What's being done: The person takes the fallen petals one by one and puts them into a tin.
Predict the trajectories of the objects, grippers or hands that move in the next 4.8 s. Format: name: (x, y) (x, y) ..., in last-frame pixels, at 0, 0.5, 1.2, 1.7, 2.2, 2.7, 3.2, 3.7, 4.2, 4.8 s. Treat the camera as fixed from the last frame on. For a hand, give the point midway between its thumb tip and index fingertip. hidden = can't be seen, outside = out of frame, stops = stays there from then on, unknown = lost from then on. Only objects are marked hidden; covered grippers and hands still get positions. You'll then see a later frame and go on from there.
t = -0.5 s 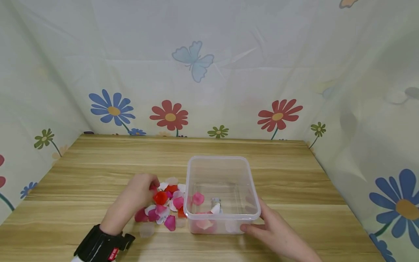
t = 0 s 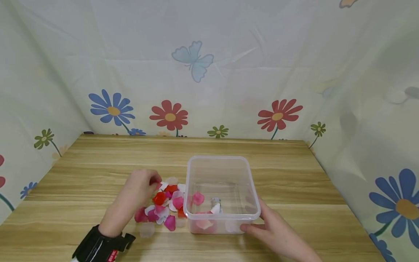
pink petal: (158, 185) (171, 180) (192, 181) (200, 191) (204, 223) stops
left hand: (166, 183) (179, 178) (200, 180) (209, 186) (204, 183) (185, 178) (174, 185) (168, 193) (168, 196) (165, 192)

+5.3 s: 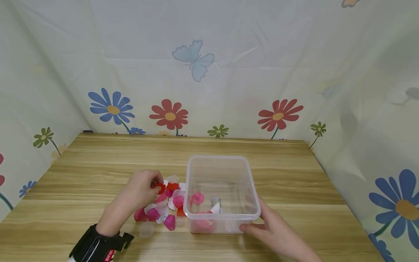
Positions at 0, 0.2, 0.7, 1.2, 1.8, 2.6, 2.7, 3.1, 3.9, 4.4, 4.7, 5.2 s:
red petal: (161, 188) (163, 185) (168, 181) (180, 176) (194, 182) (201, 197) stops
rose-pink petal: (161, 198) (161, 198) hidden hidden hidden hidden hidden hidden hidden hidden (167, 194) (160, 189)
left hand: (167, 185) (170, 183) (176, 178) (187, 175) (201, 182) (200, 180) (197, 179) (186, 177) (179, 198) (178, 198) (175, 194) (172, 187)

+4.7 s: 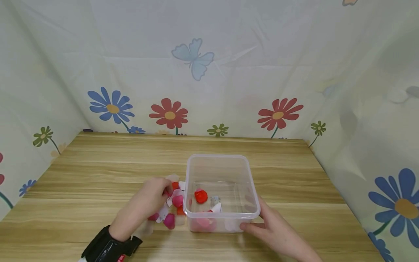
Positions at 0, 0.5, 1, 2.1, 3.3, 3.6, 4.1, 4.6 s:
rose-pink petal: (166, 193) (160, 188) (162, 186) (192, 180) (194, 204) stops
left hand: (175, 193) (171, 186) (170, 184) (199, 180) (190, 174) (183, 177) (178, 196) (175, 200)

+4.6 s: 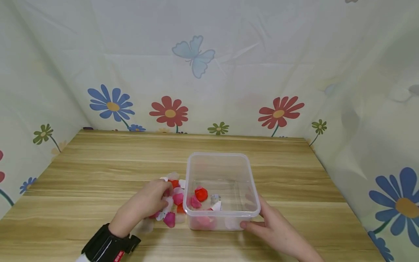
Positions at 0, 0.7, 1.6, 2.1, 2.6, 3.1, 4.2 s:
translucent pale pink petal: hidden (166, 194) (180, 176) (192, 173) (199, 180) (201, 190) hidden
left hand: (175, 198) (174, 193) (184, 174) (195, 173) (203, 179) (207, 182) (179, 179)

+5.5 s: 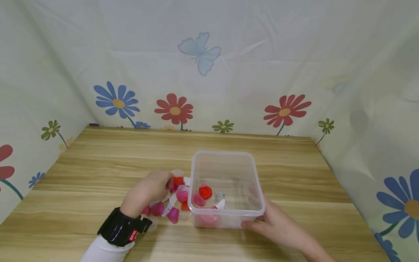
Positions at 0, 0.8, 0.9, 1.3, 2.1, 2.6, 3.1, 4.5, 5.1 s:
pale lilac petal: hidden (168, 184) (168, 183) (174, 173) (204, 173) (202, 183) (215, 199) stops
left hand: (173, 188) (176, 180) (176, 179) (180, 171) (205, 173) (211, 184) (206, 178) (177, 187) (172, 192)

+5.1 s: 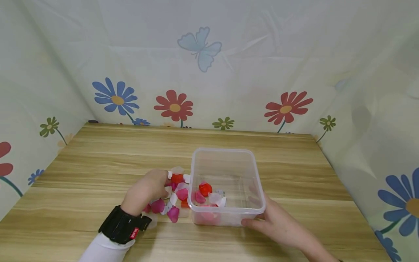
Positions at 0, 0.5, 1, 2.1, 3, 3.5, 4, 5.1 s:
cream petal: (167, 193) (168, 192) (169, 182) (198, 171) (200, 202) stops
left hand: (172, 189) (172, 187) (176, 178) (201, 171) (204, 171) (187, 175) (178, 187) (178, 190)

